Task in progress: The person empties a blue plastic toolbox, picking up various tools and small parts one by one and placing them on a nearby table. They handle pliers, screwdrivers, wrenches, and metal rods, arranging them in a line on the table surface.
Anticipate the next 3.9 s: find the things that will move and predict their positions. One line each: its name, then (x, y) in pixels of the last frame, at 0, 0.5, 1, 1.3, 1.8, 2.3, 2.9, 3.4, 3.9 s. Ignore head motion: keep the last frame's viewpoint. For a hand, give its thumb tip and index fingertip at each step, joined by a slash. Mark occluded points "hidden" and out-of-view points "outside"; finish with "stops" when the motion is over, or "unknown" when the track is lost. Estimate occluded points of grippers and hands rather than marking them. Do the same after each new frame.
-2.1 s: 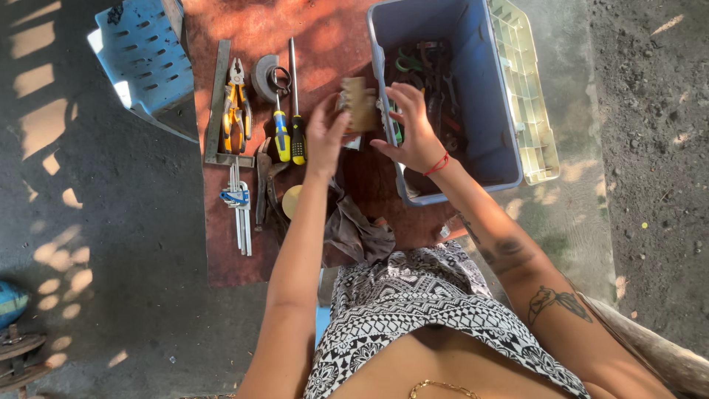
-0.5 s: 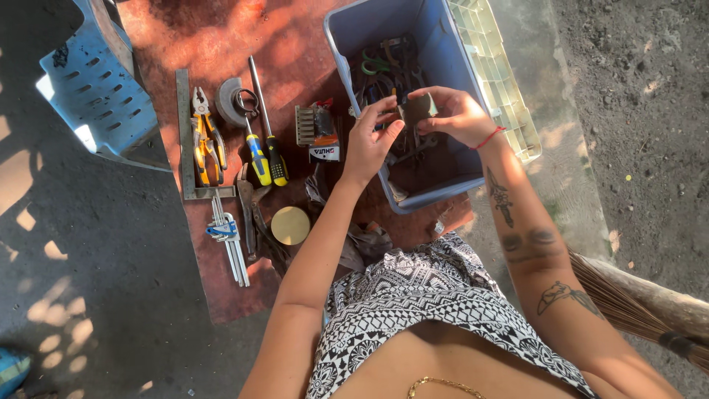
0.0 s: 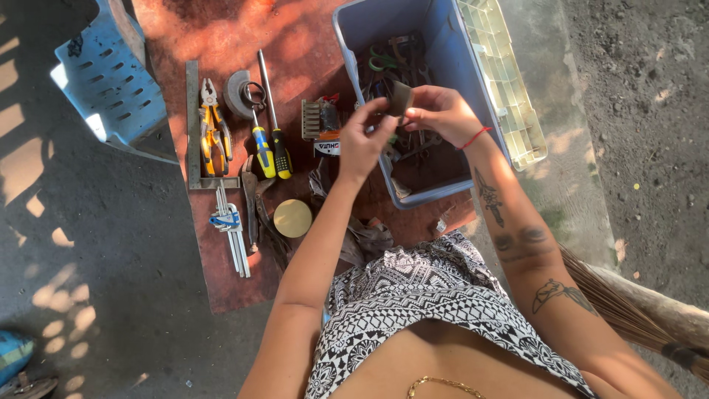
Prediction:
small dark square block: (400, 99) (327, 108) (319, 114) (322, 115) (333, 114) stops
green-handled cutting pliers: (379, 119) (379, 119) (379, 119) (372, 114) (391, 120) (312, 143) (259, 131) (218, 113) (212, 134)
left hand: (392, 120)/(387, 103) (327, 112)/(322, 109) (326, 116)/(317, 108) (326, 119)/(318, 107) (400, 120)/(397, 85) (321, 122)/(317, 115) (277, 142)/(265, 132) (248, 138)/(233, 130) (231, 154)/(213, 146)
right hand: (409, 111)/(402, 97) (410, 110)/(410, 93) (374, 137)/(396, 114) (375, 128)/(408, 118) (410, 126)/(399, 103) (378, 115)/(355, 115) (307, 147)/(314, 124) (267, 146)/(261, 127) (244, 162)/(247, 152)

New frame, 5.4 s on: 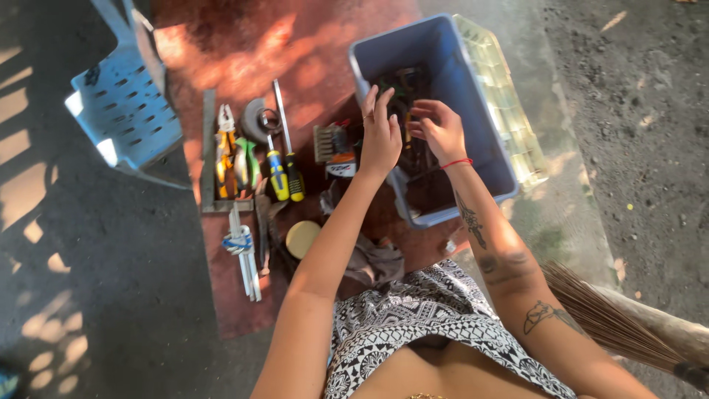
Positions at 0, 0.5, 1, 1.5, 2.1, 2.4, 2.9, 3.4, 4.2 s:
green-handled scissors: (390, 86) (394, 82) (397, 76) (401, 71) (401, 88) (386, 137) (343, 144) (302, 180) hidden
grey-brown rag: (373, 259) (373, 259) (373, 259) (373, 259) (373, 259) (373, 259) (373, 259) (362, 242) (382, 250)
left hand: (393, 118)/(390, 90) (404, 101)/(406, 94) (392, 105)/(391, 99) (407, 84)/(403, 81) (399, 101)/(395, 86) (387, 138)/(388, 108) (350, 142)/(346, 131) (307, 182)/(296, 171) (346, 219)/(328, 190)
right hand: (424, 119)/(417, 103) (439, 123)/(438, 109) (424, 117)/(423, 110) (416, 124)/(424, 118) (441, 117)/(431, 114) (416, 121)/(410, 115) (354, 117)/(354, 119) (336, 214)/(330, 178) (363, 233)/(380, 229)

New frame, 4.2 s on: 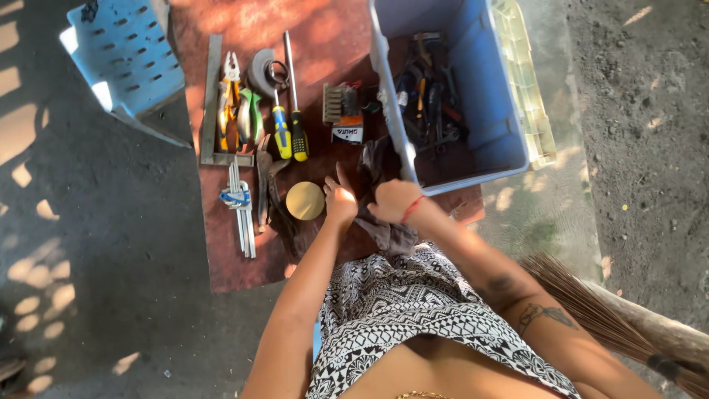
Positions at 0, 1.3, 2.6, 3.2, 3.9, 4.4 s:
long thin dark metal rod: hidden (450, 57) (305, 111) (293, 94) stops
left hand: (351, 193)/(334, 160) (401, 126)/(405, 103) (312, 148)/(309, 148) (324, 125)/(309, 117) (400, 116)/(401, 98) (406, 101)/(426, 73)
right hand: (371, 208)/(388, 205) (435, 103)/(434, 105) (313, 143)/(313, 131) (412, 101)/(398, 90) (415, 118)/(427, 108) (429, 102)/(418, 98)

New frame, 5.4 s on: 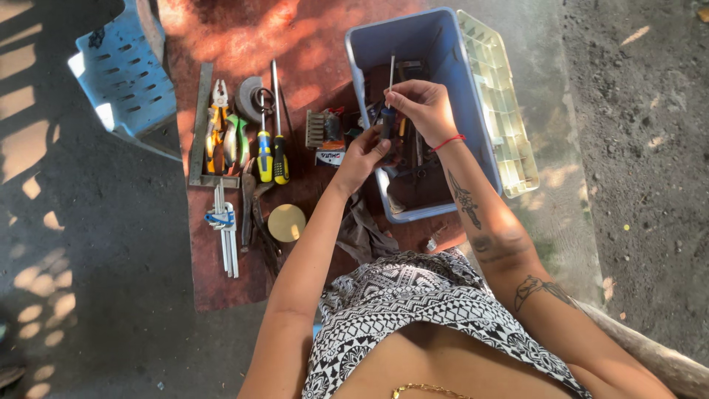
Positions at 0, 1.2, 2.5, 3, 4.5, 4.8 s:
small blue and grey screwdriver: (389, 109) (277, 150) (274, 141) stops
slim orange and black tool: (402, 127) (402, 127) hidden (453, 125) (302, 140) (305, 143)
left hand: (384, 140)/(391, 128) (297, 171)/(274, 164) (378, 136)/(381, 122) (388, 138)/(391, 133) (302, 155)/(304, 146) (307, 160)/(309, 154)
right hand: (391, 95)/(388, 93) (288, 159)/(284, 158) (421, 128)/(418, 125) (458, 127)/(465, 122) (305, 160)/(307, 150) (310, 163)/(313, 156)

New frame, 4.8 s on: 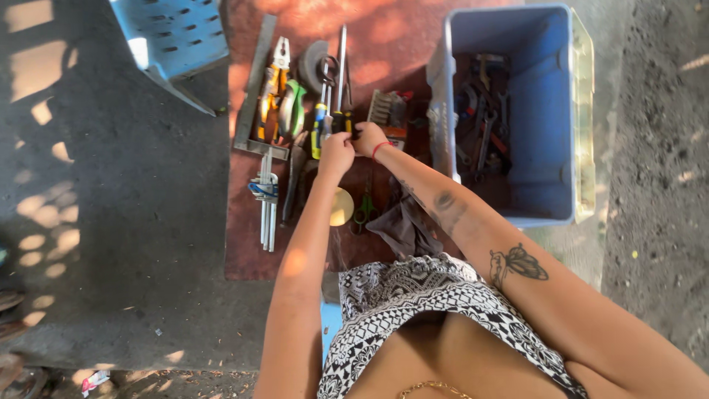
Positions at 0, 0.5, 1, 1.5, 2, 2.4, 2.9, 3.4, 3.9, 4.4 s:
large silver combination wrench: hidden hidden (467, 137) (476, 115) (469, 88) (461, 84) stops
left hand: (347, 141)/(350, 135) (423, 108)/(432, 92) (464, 131)/(477, 117) (464, 128)/(473, 116) (467, 121)/(471, 106) (464, 116)/(464, 100) stops
right hand: (347, 143)/(350, 136) (457, 90)/(449, 81) (463, 142)/(473, 140) (473, 116)/(483, 111) (484, 83)/(478, 85) (430, 140)/(435, 139) (451, 144)/(453, 143) (454, 153)/(456, 142) (451, 151)/(452, 147) (448, 153)/(448, 150)

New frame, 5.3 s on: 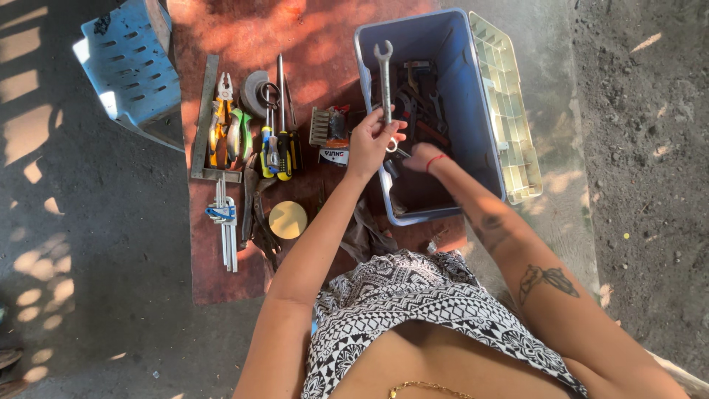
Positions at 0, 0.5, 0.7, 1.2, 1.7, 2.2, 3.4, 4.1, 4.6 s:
large silver combination wrench: (385, 94) (368, 103) (339, 108) (332, 168) (325, 170) stops
bunch of short metal wrenches: (402, 154) (409, 105) (361, 119) (345, 165) (346, 167) hidden (333, 172) stops
short thin metal bit: hidden hidden hidden hidden hidden hidden hidden (364, 167) (283, 199)
left hand: (395, 122)/(394, 105) (381, 128)/(380, 116) (350, 138)/(349, 126) (336, 186)/(332, 185) (313, 182)/(313, 169) (381, 158)/(385, 146) (442, 114)/(451, 104) (356, 169)/(355, 165) (235, 198)/(209, 189)
right hand: (404, 164)/(414, 163) (408, 125)/(405, 135) (363, 146)/(358, 152) (343, 175)/(348, 179) (343, 187)/(353, 187) (392, 149)/(386, 147) (457, 178)/(449, 165) (370, 173)/(366, 166) (301, 210)/(299, 203)

